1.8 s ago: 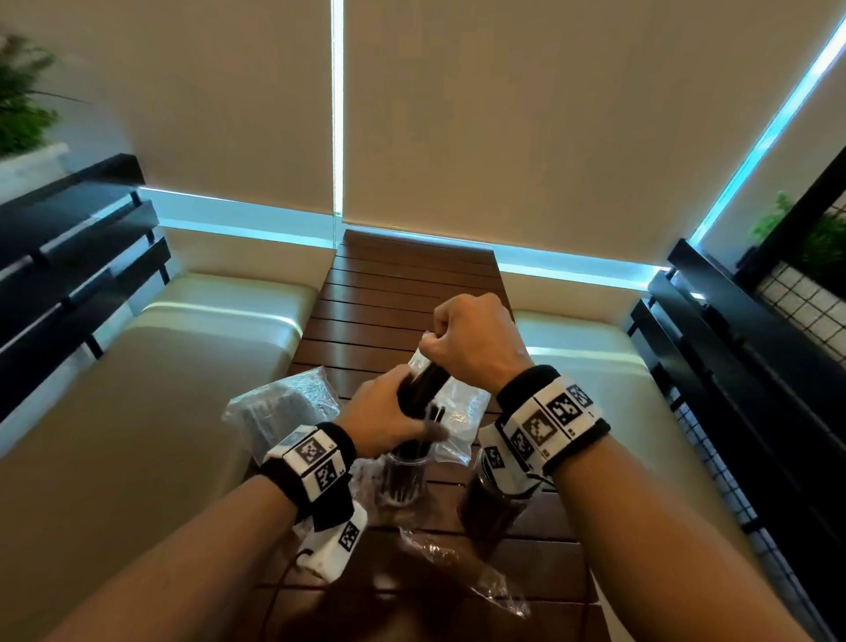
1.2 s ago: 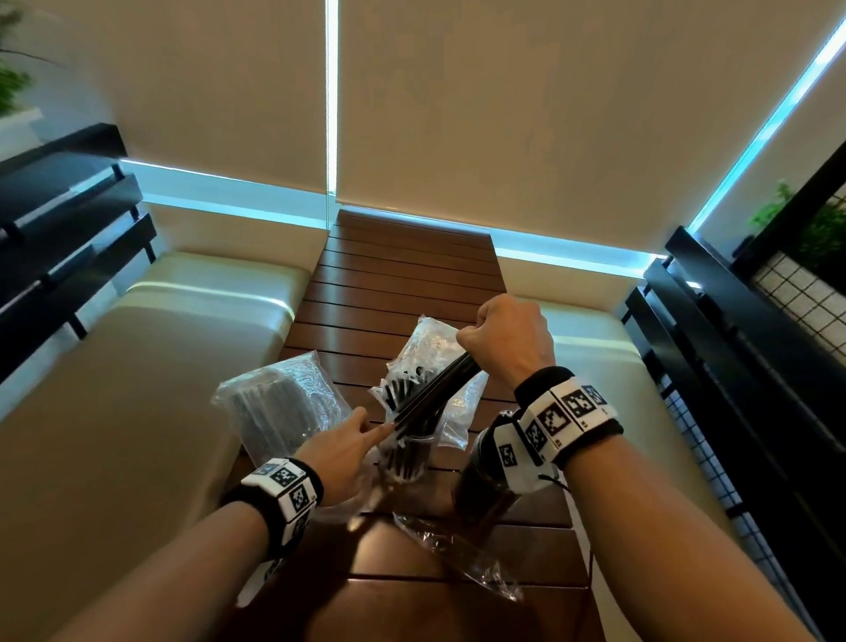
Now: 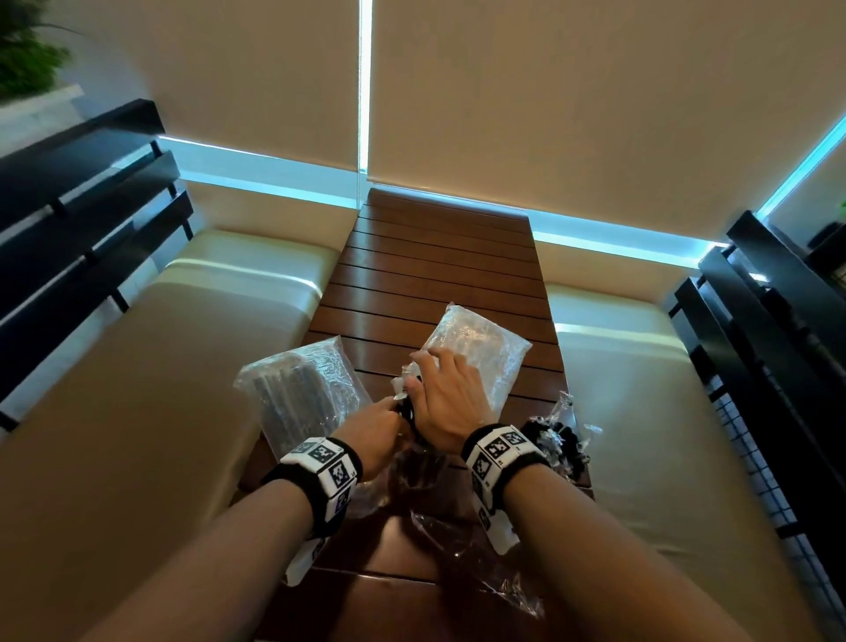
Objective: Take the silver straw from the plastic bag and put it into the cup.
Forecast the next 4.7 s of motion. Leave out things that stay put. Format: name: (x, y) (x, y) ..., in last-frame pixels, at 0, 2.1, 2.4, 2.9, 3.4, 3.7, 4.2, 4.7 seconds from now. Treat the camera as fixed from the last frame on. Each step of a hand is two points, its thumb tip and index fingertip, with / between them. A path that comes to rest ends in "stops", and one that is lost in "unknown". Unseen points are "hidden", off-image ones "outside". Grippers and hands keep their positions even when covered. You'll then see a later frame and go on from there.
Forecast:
bundle of wrapped dark straws: hidden hidden (351, 424) (394, 343) (297, 286) (343, 305) (352, 307) (339, 264)
open clear plastic bag: (309, 404) (319, 429) (325, 413) (329, 418) (339, 446) stops
left hand: (409, 441)/(410, 441) (283, 418)/(295, 415) (310, 418)/(315, 403) (346, 437)/(331, 394) (353, 272)/(355, 306) (362, 314)/(341, 338) (369, 308)/(359, 323) (415, 282)/(358, 296)
right hand: (409, 377)/(415, 358) (333, 454)/(337, 445) (369, 445)/(372, 438) (429, 377)/(436, 368) (327, 388)/(327, 332) (404, 179)/(380, 167) (367, 208)/(328, 192) (356, 273)/(321, 305)

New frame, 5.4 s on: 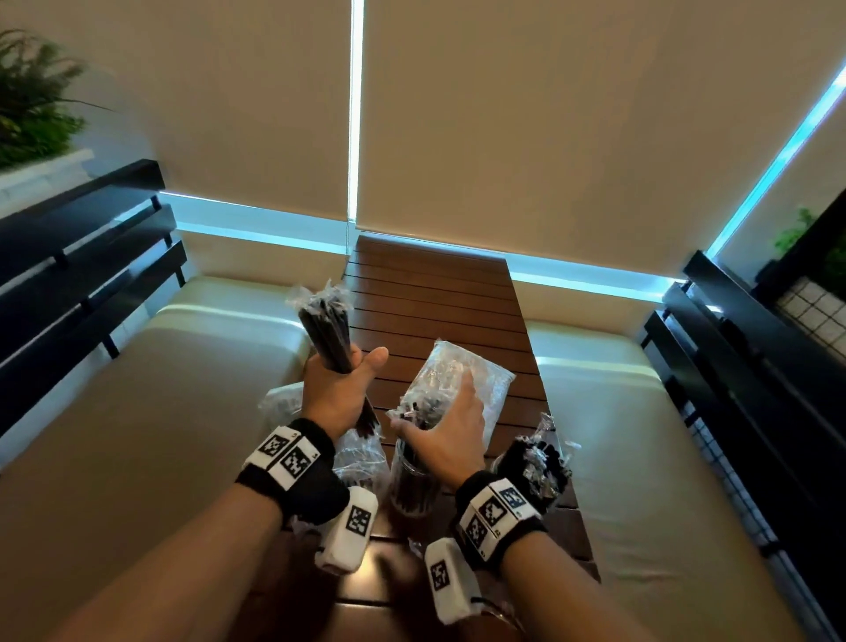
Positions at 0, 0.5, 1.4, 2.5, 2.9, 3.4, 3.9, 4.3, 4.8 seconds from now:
bundle of wrapped dark straws: (338, 355) (363, 356) (388, 415) hidden hidden hidden hidden hidden hidden
open clear plastic bag: (346, 450) (346, 450) (346, 450) (346, 450) (313, 451) (322, 446) (320, 459) (325, 459) (320, 453)
left hand: (382, 350)/(358, 367) (402, 355)/(379, 372) (426, 414)/(407, 409) (427, 417)/(404, 363) (296, 523)/(314, 442) (293, 435)/(318, 426) (303, 448)/(330, 434) (309, 446)/(335, 429) (310, 435)/(330, 419)
right hand: (393, 421)/(468, 369) (381, 447)/(429, 411) (391, 458)/(407, 446) (383, 463)/(424, 422) (377, 399)/(395, 366) (303, 484)/(311, 479) (316, 495)/(334, 492) (327, 508)/(336, 491) (343, 483)/(346, 469)

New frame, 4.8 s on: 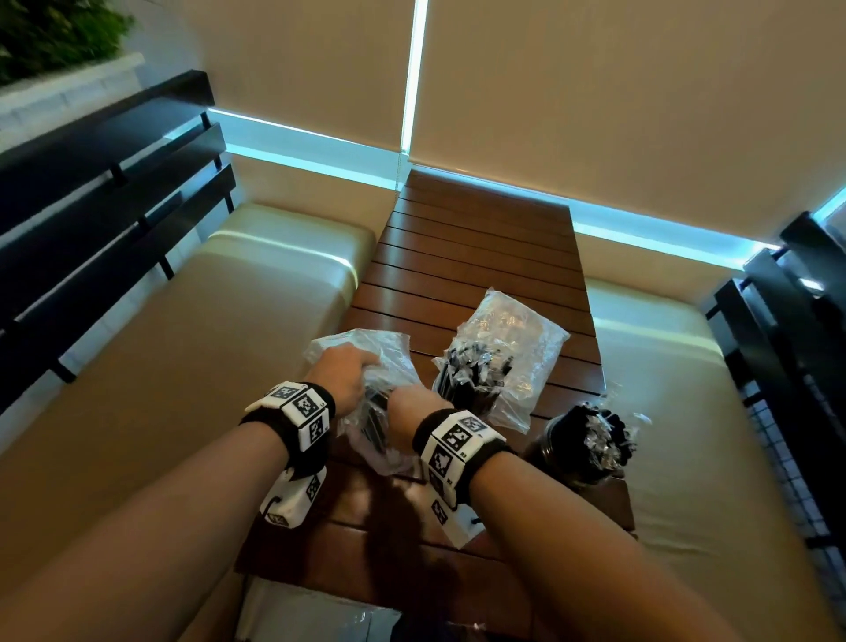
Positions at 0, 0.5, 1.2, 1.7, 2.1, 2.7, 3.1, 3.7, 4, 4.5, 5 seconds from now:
bundle of wrapped dark straws: (377, 404) (464, 326) (384, 257) (419, 286) (396, 269) (440, 297) (434, 293) (448, 347) (457, 314) hidden hidden
open clear plastic bag: (370, 393) (371, 376) (360, 367) stops
left hand: (360, 374)/(381, 360) (371, 380)/(374, 372) (429, 246)/(406, 270) (425, 290)/(428, 299) (436, 266)/(419, 283) (478, 285)/(452, 307) (469, 279)/(448, 298) (488, 344)/(460, 346) (507, 323)/(456, 252) (498, 309)/(496, 299) (505, 376)/(469, 329)
right hand: (392, 425)/(395, 412) (516, 367)/(518, 367) (396, 373)/(403, 332) (439, 174)/(421, 228) (498, 271)/(526, 236) (419, 399)/(473, 369) (450, 384)/(492, 367) (449, 396)/(488, 365) (454, 396)/(488, 368) (448, 399)/(484, 372) (436, 412)/(475, 363)

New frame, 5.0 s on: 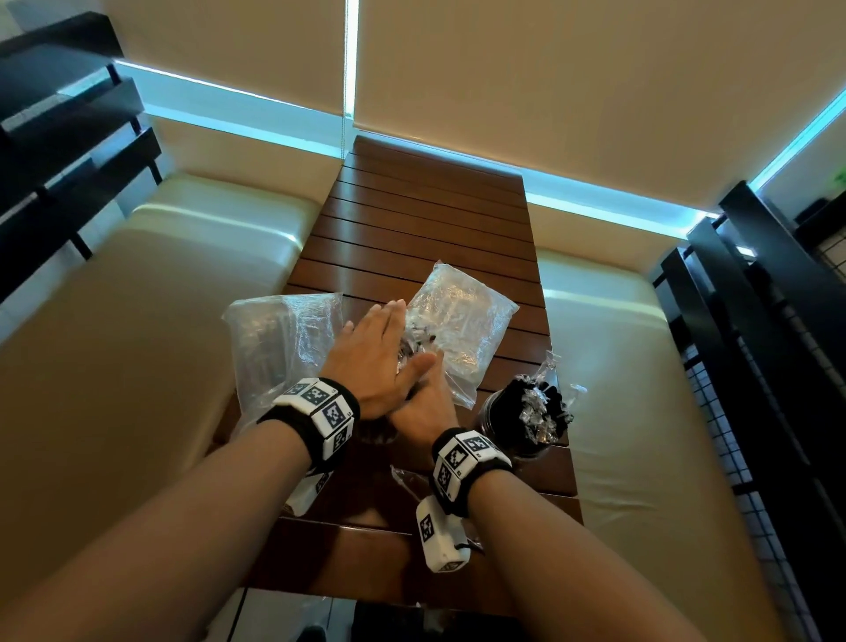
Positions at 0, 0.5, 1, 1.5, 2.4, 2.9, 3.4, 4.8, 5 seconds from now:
bundle of wrapped dark straws: hidden hidden hidden hidden hidden (311, 376) (353, 260) (301, 255) (312, 263)
open clear plastic bag: (282, 355) (282, 355) (285, 371) (274, 376) (275, 386) (292, 383) (286, 394) (266, 369) (266, 369)
left hand: (434, 354)/(401, 304) (454, 358)/(437, 315) (303, 439)/(304, 353) (251, 365)/(280, 349) (259, 363)/(290, 356) (280, 343)/(299, 330) (325, 379)/(325, 318) (354, 241)/(326, 268) (361, 251)/(336, 274)
right hand: (367, 394)/(410, 340) (364, 405)/(394, 357) (349, 334)/(357, 323) (272, 423)/(285, 414) (264, 419)/(286, 394) (346, 387)/(352, 374) (380, 314)/(396, 315) (398, 325)/(453, 262) (353, 407)/(433, 339)

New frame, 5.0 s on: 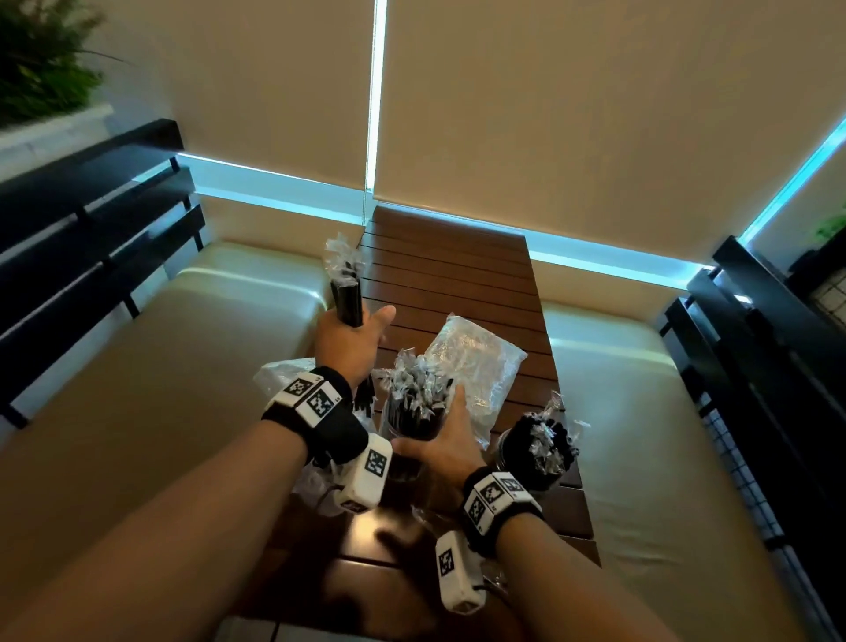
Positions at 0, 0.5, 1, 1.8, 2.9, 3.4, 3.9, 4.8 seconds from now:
bundle of wrapped dark straws: (352, 315) (372, 323) (394, 366) hidden hidden hidden hidden hidden
open clear plastic bag: (304, 417) (304, 417) (304, 417) (304, 417) (332, 421) (315, 424) (308, 423) (322, 410)
left hand: (390, 305)/(371, 324) (409, 318)/(392, 334) (436, 368)/(410, 378) (436, 383)/(418, 340) (312, 414)/(332, 399) (304, 437)/(325, 430) (310, 442)/(332, 436) (298, 411)/(320, 415)
right hand: (380, 440)/(449, 381) (396, 416)/(431, 393) (404, 422)/(439, 389) (388, 437)/(435, 399) (295, 461)/(316, 456) unknown

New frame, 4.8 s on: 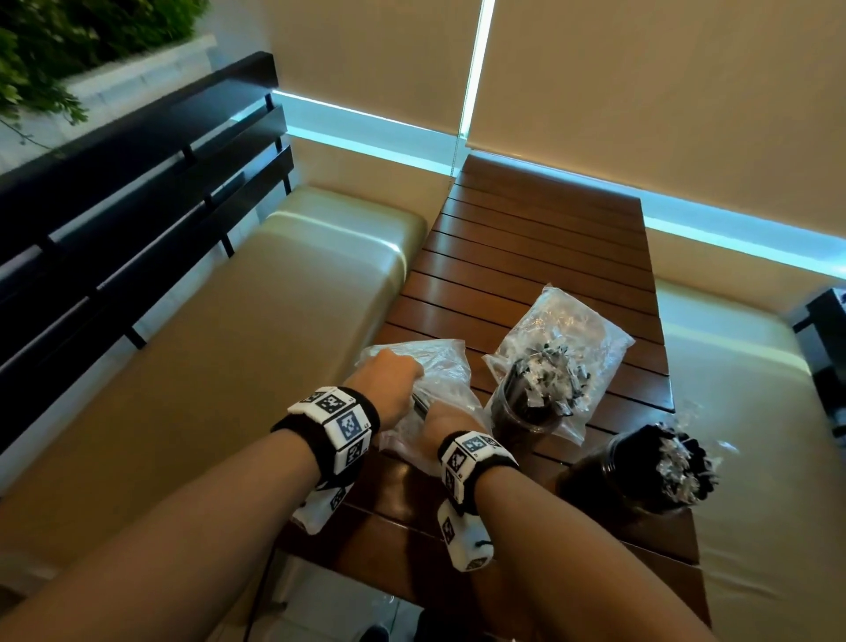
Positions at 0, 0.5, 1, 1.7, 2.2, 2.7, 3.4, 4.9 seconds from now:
bundle of wrapped dark straws: (422, 402) (483, 393) (477, 264) (489, 243) (531, 276) (486, 284) (503, 284) (512, 333)
open clear plastic bag: (426, 393) (429, 371) (465, 452) stops
left hand: (391, 382)/(412, 389) (396, 352)/(400, 357) (515, 375)/(497, 340) (516, 251)/(480, 293) (563, 288)/(519, 306) (543, 283)/(510, 311) (547, 292)/(522, 312) (552, 342)/(525, 352)
right hand: (395, 429)/(421, 419) (525, 441)/(531, 441) (500, 330)/(507, 333) (692, 114)/(633, 123) (608, 80)/(516, 148) (540, 366)/(608, 321) (502, 393)/(549, 377) (505, 398)/(547, 374)

